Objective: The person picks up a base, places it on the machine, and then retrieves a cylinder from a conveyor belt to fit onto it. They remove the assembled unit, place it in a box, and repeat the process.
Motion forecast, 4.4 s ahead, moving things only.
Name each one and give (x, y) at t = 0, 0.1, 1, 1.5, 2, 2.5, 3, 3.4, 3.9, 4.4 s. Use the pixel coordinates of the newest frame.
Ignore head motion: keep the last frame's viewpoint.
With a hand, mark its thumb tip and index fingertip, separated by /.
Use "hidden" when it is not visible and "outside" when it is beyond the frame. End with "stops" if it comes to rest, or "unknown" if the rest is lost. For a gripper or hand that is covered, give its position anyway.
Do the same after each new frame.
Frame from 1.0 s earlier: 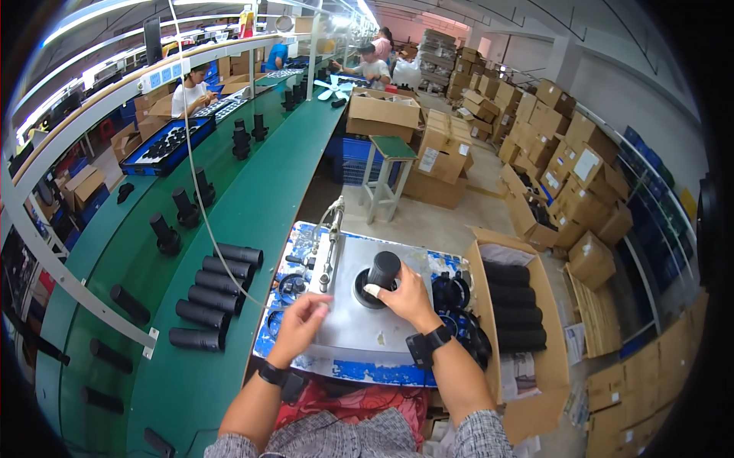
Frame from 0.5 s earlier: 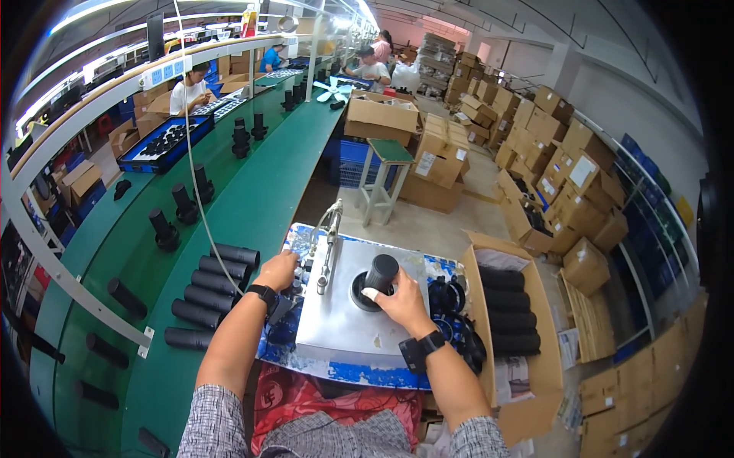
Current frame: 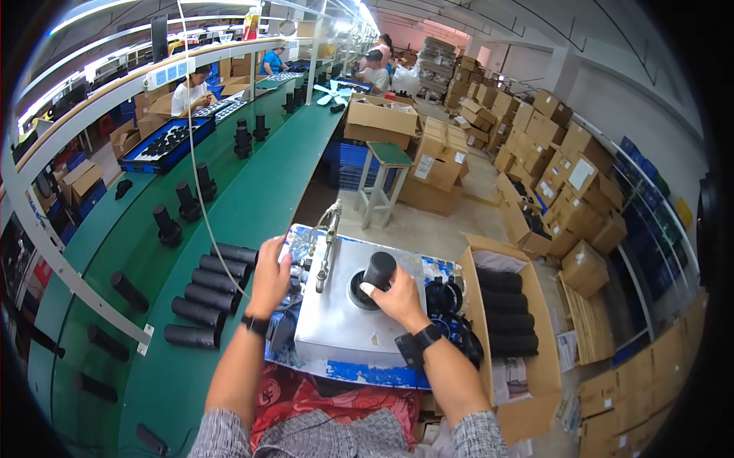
black cylinder with ring base: (375, 278) (397, 255) (219, 263) (136, 272) (172, 245) stops
black plastic ring base: hidden hidden hidden hidden (464, 340) (411, 354) (353, 360) (355, 368) (350, 361) (361, 296)
left hand: (287, 259)/(284, 243) (279, 289)/(276, 268) (228, 296)/(214, 272) (136, 248)/(129, 229) (187, 288)/(181, 271) (381, 357)/(385, 338) (352, 358)/(357, 341) (335, 357)/(335, 340) (352, 363)/(346, 345) (359, 300)/(347, 290)
right hand: (372, 286)/(383, 266) (393, 268)/(406, 247) (334, 352)/(340, 334) (439, 376)/(447, 368) (465, 352)/(476, 345) (434, 356)/(435, 337) (378, 363)/(374, 341) (355, 374)/(358, 351) (360, 367)/(372, 341) (370, 304)/(381, 285)

